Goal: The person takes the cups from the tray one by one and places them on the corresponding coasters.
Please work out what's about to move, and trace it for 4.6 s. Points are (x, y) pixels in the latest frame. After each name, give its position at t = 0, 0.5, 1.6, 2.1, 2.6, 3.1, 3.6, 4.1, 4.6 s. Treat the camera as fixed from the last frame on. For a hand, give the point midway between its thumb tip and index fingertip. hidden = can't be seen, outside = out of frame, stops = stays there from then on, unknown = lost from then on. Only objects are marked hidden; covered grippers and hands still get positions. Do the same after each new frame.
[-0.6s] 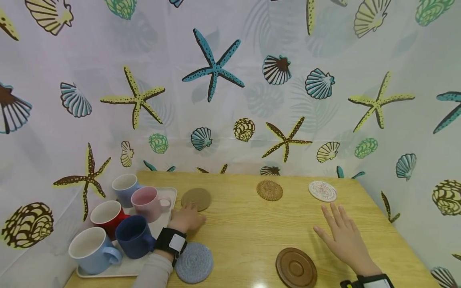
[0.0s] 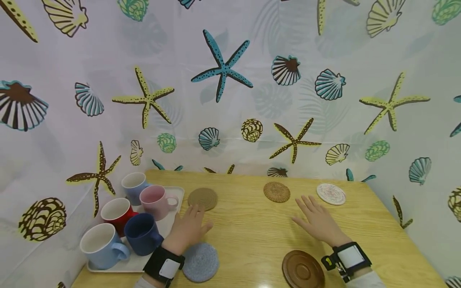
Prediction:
light blue knitted coaster: (200, 262) (203, 263) (206, 253) (216, 240) (231, 219) (239, 206) (240, 201) stops
woven rattan coaster: (277, 192) (276, 191) (281, 202) stops
left hand: (210, 213) (214, 238) (213, 262) (224, 248) (237, 227) (246, 209) (246, 207) (241, 215) (233, 223)
right hand: (293, 204) (276, 200) (281, 211) (286, 210) unknown

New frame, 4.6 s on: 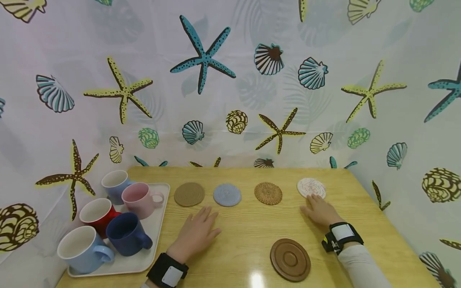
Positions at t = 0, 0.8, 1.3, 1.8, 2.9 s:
dark wooden coaster: (290, 259) (290, 259) (288, 260) (301, 248) (347, 214)
left hand: (221, 217) (212, 226) (212, 229) (211, 231) (199, 233)
right hand: (302, 198) (293, 222) (279, 250) (290, 248) (335, 211)

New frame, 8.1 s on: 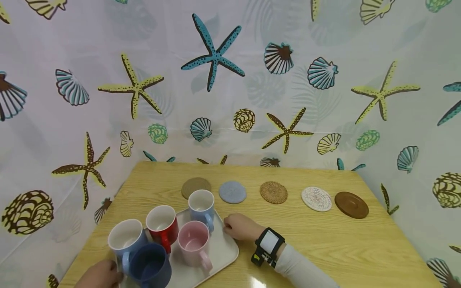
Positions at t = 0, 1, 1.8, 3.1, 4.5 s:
white rectangular tray: (179, 252) (221, 249) (259, 253) (273, 254) (273, 254)
small light blue mug: (202, 208) (252, 213) (221, 218) (234, 217) (197, 173)
navy blue mug: (151, 266) (194, 255) (236, 251) (248, 252) (248, 252)
red mug: (163, 225) (212, 218) (251, 218) (264, 220) (264, 220)
pink mug: (194, 243) (239, 246) (278, 250) (291, 253) (291, 253)
wide light blue mug: (128, 240) (181, 223) (291, 219) (305, 222) (305, 222)
left hand: (127, 271) (171, 244) (208, 236) (236, 229) (198, 182)
right hand: (228, 225) (270, 239) (306, 248) (320, 253) (319, 253)

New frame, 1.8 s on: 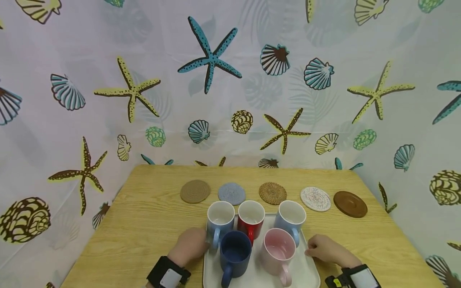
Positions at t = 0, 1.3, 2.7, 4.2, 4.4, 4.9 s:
white rectangular tray: (259, 254) (272, 255) stops
small light blue mug: (220, 220) (234, 219) (195, 176) (195, 181) stops
navy blue mug: (236, 254) (248, 254) stops
red mug: (251, 219) (264, 221) stops
pink mug: (278, 251) (291, 254) stops
wide light blue mug: (290, 220) (304, 222) stops
left hand: (208, 239) (235, 231) (197, 184) (195, 193) (207, 206) (230, 259)
right hand: (306, 249) (320, 253) stops

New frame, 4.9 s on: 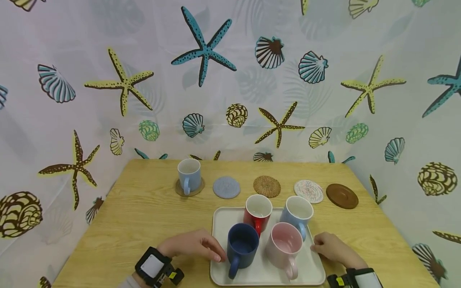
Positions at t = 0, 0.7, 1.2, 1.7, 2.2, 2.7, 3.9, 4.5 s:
navy blue mug: (243, 246) (243, 245) (239, 241) (225, 211) (224, 179) stops
left hand: (225, 251) (239, 263) (231, 254) (221, 224) (226, 192) (231, 185) (224, 184) (247, 206)

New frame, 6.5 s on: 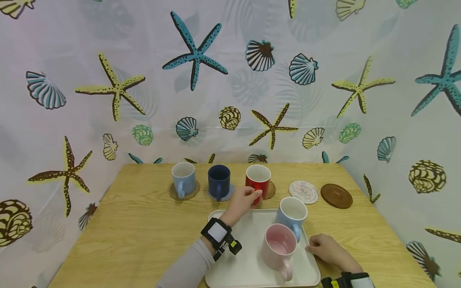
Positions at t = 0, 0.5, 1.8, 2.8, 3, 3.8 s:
left hand: (261, 192) (267, 183) (239, 194) (211, 235) stops
right hand: (307, 244) (308, 245) (307, 245) (309, 242) (306, 233) (290, 226)

